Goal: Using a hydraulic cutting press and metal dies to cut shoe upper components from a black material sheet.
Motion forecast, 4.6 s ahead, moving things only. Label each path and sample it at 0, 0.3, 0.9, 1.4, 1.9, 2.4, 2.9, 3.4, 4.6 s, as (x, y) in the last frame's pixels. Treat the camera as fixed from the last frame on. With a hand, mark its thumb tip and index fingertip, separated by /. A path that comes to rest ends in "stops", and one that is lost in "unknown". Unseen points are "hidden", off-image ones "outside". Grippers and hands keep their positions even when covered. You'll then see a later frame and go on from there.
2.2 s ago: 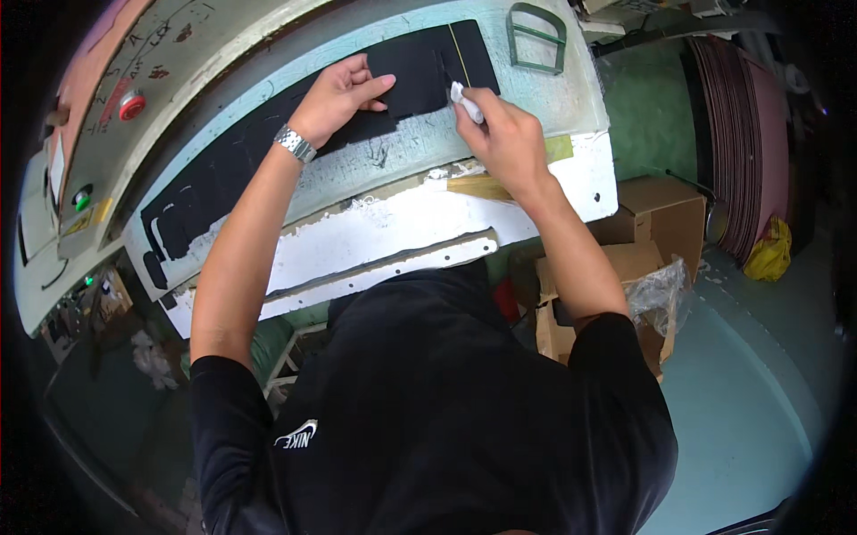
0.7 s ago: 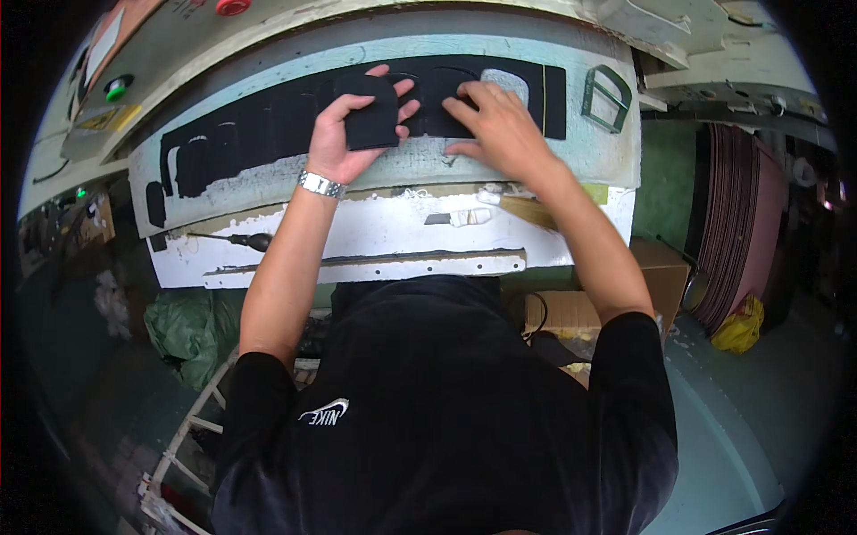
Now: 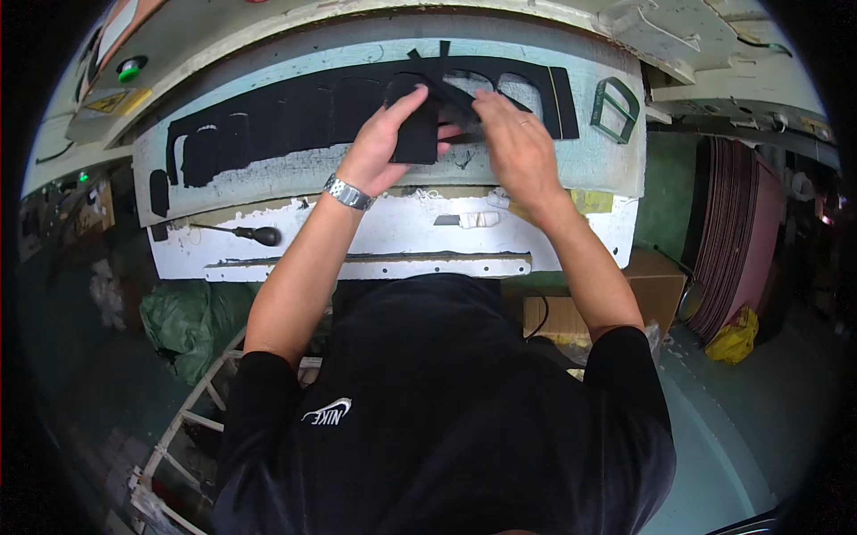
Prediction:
blade knife with white taped handle: (469, 219) (469, 219) (531, 136) (513, 130) (531, 122) (484, 130) (451, 220) (442, 240) (442, 240)
stack of black cut pieces: (412, 127) (420, 118) (405, 97) (405, 97) (396, 99) (397, 100) (358, 130) (317, 139) (369, 216)
rounded black cut piece: (453, 99) (450, 113) (435, 96) (430, 100) (417, 104) (408, 104) hidden hidden hidden
rounded black cut piece: hidden hidden hidden hidden hidden hidden (431, 95) (408, 107) (428, 184)
left hand: (426, 94)/(447, 92) (442, 109)/(435, 91) (425, 102)/(411, 72) (424, 105)/(404, 73) (411, 105)/(393, 69) (404, 106)/(392, 68) (322, 122)/(370, 100) (266, 130)/(316, 80) (361, 237)/(407, 201)
right hand: (492, 130)/(478, 104) (492, 166)/(483, 143) (521, 151)/(534, 135) (506, 138)/(516, 126) (518, 140)/(530, 125) (482, 146)/(495, 137) (458, 238)/(462, 221) (419, 134)/(408, 96) (418, 163)/(416, 153)

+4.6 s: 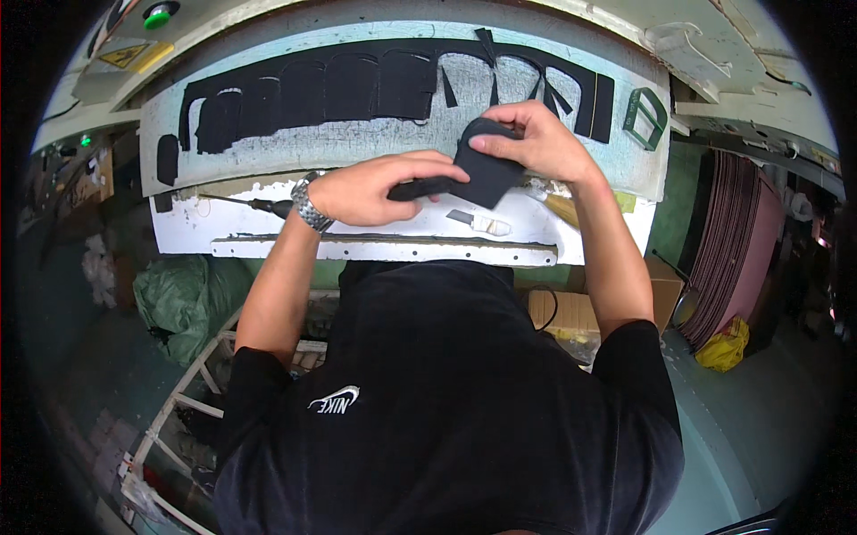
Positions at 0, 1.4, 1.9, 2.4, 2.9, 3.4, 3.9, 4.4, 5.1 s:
blade knife with white taped handle: (479, 222) (431, 175) (447, 164) (452, 181) (469, 214) (467, 223) (465, 231) stops
stack of black cut pieces: (422, 189) (356, 197) (338, 206) (328, 213) (351, 244) (357, 255) (313, 242) hidden hidden
rounded black cut piece: (487, 163) (396, 153) (374, 159) (394, 211) hidden hidden hidden hidden hidden
rounded black cut piece: (406, 86) (406, 86) (406, 86) (406, 86) (406, 86) (406, 86) (406, 86) (406, 86) (445, 42)
left hand: (411, 211)/(464, 178) (372, 196)/(383, 163) (348, 205)/(362, 171) (300, 181)/(360, 175) (308, 238)/(367, 185) (321, 274)/(402, 234) (262, 230)/(356, 204) (281, 137)/(323, 119) (363, 37)/(375, 38)
right hand: (477, 141)/(471, 131) (428, 185)/(440, 179) (443, 179)/(453, 171) (430, 206)/(432, 184) (467, 233)/(470, 209) (365, 257)/(348, 217) (311, 230)/(312, 201) unknown

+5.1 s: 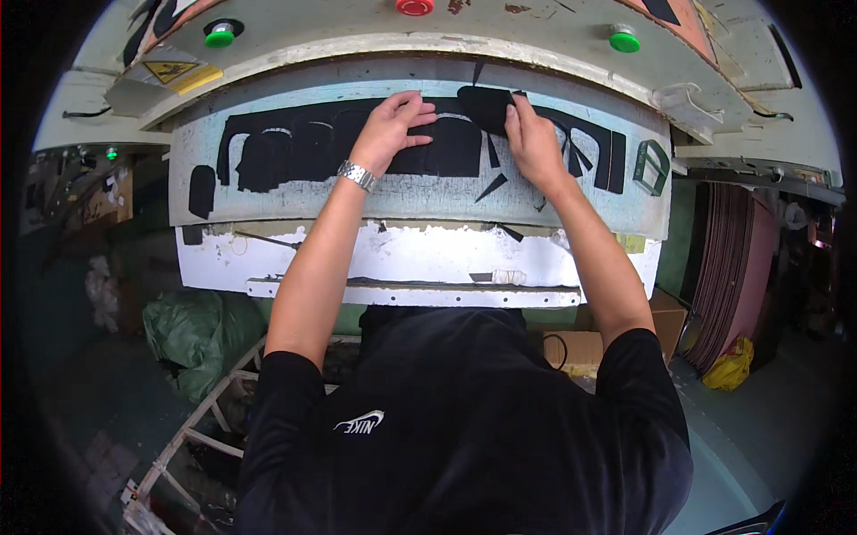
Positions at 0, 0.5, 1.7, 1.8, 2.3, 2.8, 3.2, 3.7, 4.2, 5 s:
blade knife with white taped handle: (498, 277) (498, 277) (484, 278) (493, 275) (533, 207) (466, 217) (466, 216) (491, 209) (469, 214) (462, 205)
rounded black cut piece: (487, 107) (441, 124) (377, 145) stops
stack of black cut pieces: (453, 147) (450, 154) (428, 215) (424, 223) (433, 207) (425, 220) (405, 231) (417, 221) (445, 269) (421, 227)
left hand: (419, 96)/(424, 97) (436, 143)/(426, 133) (419, 210)/(412, 196) (414, 218)/(407, 202) (426, 203)/(413, 184) (413, 221)/(400, 203) (390, 233)/(380, 216) (396, 226)/(391, 202) (438, 269)/(441, 230) (402, 223)/(400, 190)
right hand: (505, 114)/(506, 103) (448, 149)/(455, 115) (495, 287)/(498, 272) (499, 287)/(502, 273) (541, 215)/(533, 208) (468, 228)/(475, 219) (467, 229)/(478, 227) (475, 220)/(481, 211) (442, 233)/(444, 234) (449, 224)/(451, 233)

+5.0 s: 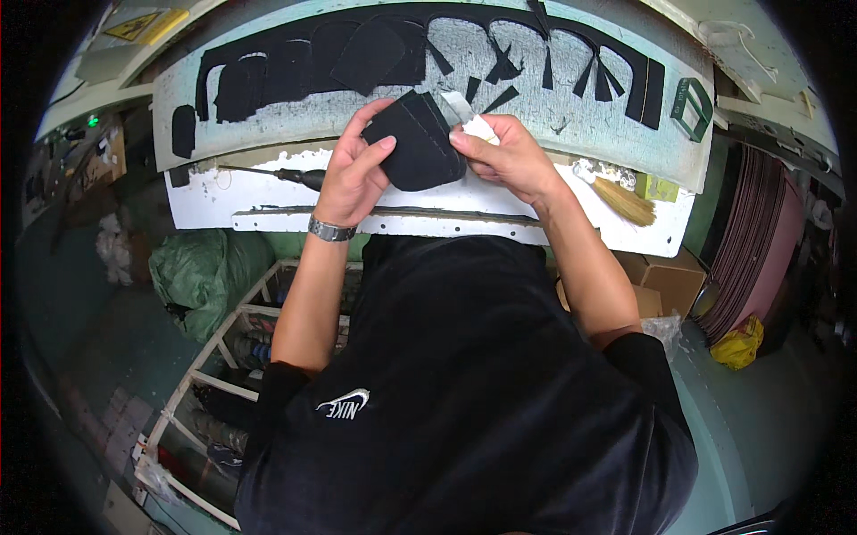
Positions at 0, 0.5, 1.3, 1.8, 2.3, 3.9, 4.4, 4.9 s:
blade knife with white taped handle: (470, 119) (491, 78) (480, 147) (473, 186) stops
stack of black cut pieces: (416, 142) (397, 139) (374, 199) (293, 145) (254, 86) (350, 129) (261, 108) (256, 49)
rounded black cut piece: hidden hidden hidden hidden hidden (333, 61) (333, 61) (359, 20)
left hand: (392, 137)/(392, 100) (392, 137)/(378, 107) (315, 138)/(416, 153) (262, 127)/(287, 79) (231, 67)/(256, 49) (322, 83)/(391, 82) (239, 76)/(273, 59) (245, 16)/(275, 11)
right hand: (449, 138)/(452, 148) (470, 89)/(490, 77) (382, 177)/(378, 148) (337, 143)/(353, 131) (354, 87)/(345, 23) (366, 191)/(342, 103) (298, 130)/(291, 64) (366, 28)/(377, 11)

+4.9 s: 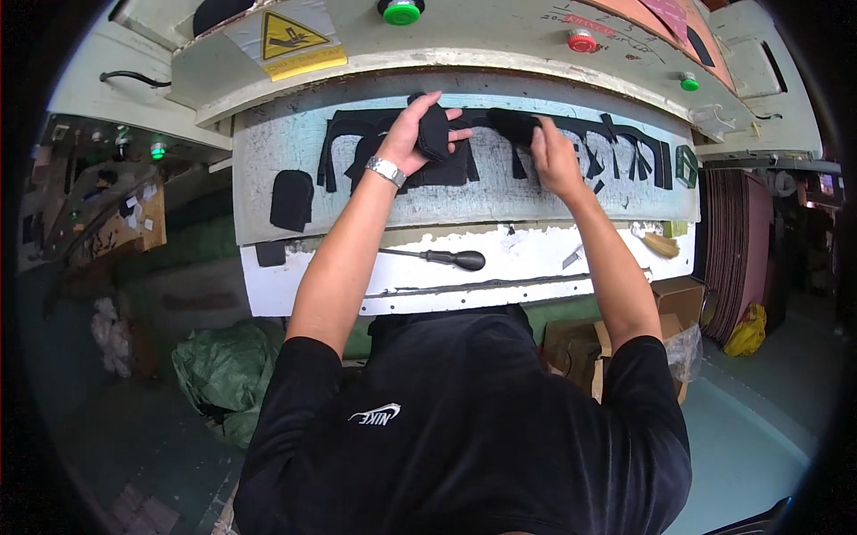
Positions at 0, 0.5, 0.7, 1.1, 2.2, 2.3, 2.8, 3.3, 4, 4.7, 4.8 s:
stack of black cut pieces: (431, 131) (473, 177) (472, 203) (391, 154) (437, 228) (427, 233) (338, 137) (342, 147) (419, 244) (496, 209) (493, 208)
rounded black cut piece: (516, 127) (477, 180) (475, 203) hidden hidden hidden hidden hidden hidden hidden hidden
rounded black cut piece: (455, 160) (455, 160) (455, 160) (442, 160) (442, 223) (433, 229) hidden hidden hidden hidden hidden
rounded black cut piece: (383, 171) (383, 171) (383, 171) (383, 171) (383, 171) (383, 171) (387, 180) (473, 171) (460, 203) (523, 192) (517, 190)
left hand: (435, 94)/(445, 99) (458, 138)/(479, 137) (449, 169)/(465, 160) (370, 122)/(392, 118) (407, 195)/(444, 191) (400, 202)/(438, 199) (325, 103)/(346, 105) (334, 121)/(351, 115) (432, 237)/(449, 207) (525, 194)/(516, 193) (520, 191)/(511, 189)
right hand: (533, 137)/(533, 123) (495, 210)/(492, 177) (481, 242)/(481, 196) (450, 188)/(455, 157) (444, 266)/(440, 202) (436, 267)/(429, 209) (387, 187)/(402, 140) (475, 173)/(467, 143) (482, 194)/(475, 193) (621, 232)/(625, 223) (631, 243)/(634, 235)

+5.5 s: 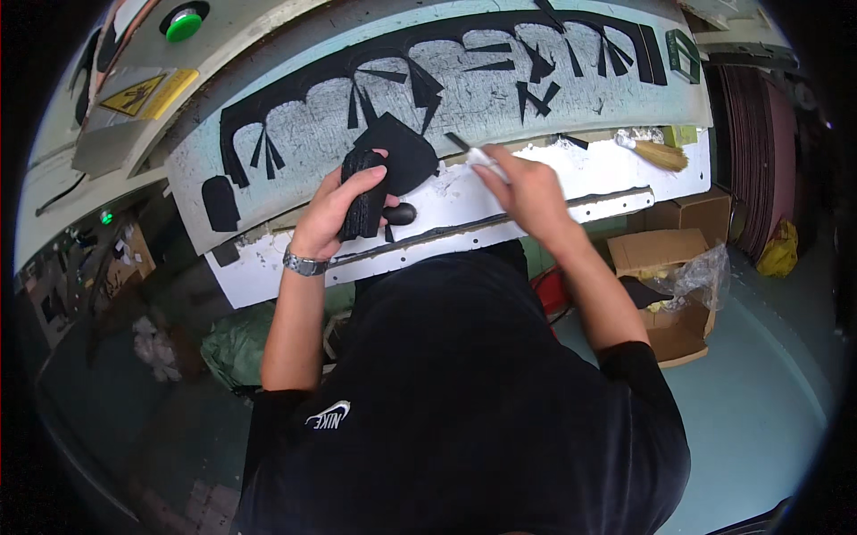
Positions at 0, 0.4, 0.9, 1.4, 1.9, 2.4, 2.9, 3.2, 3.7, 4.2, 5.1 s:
blade knife with white taped handle: (478, 156) (443, 158) (458, 165) (530, 142) (443, 111) (450, 118) (509, 111) (460, 163) (453, 163) (456, 170) (458, 217)
stack of black cut pieces: (362, 194) (364, 200) (361, 204) (353, 201) (365, 211) (362, 221) (390, 193) (380, 211) (377, 212) (381, 216) (334, 257)
rounded black cut piece: (402, 152) (400, 157) (399, 160) (404, 144) (399, 166) (396, 172) (423, 149) (414, 162) (412, 165) (416, 170) (398, 148)
left hand: (380, 167)/(386, 159) (380, 175)/(386, 164) (372, 181)/(380, 166) (352, 188)/(385, 148) (378, 184)/(384, 170) (370, 198)/(381, 179) (399, 161)/(414, 149) (394, 185)/(399, 172) (386, 186)/(396, 173) (389, 193)/(397, 175) (297, 248)/(354, 188)
right hand: (480, 173)/(490, 157) (443, 171)/(445, 152) (464, 183)/(469, 174) (516, 155)/(522, 142) (447, 123)/(440, 130) (445, 130)/(445, 130) (502, 122)/(497, 121) (458, 171)/(467, 162) (455, 178)/(468, 174) (458, 184)/(473, 184) (429, 142)/(423, 112)

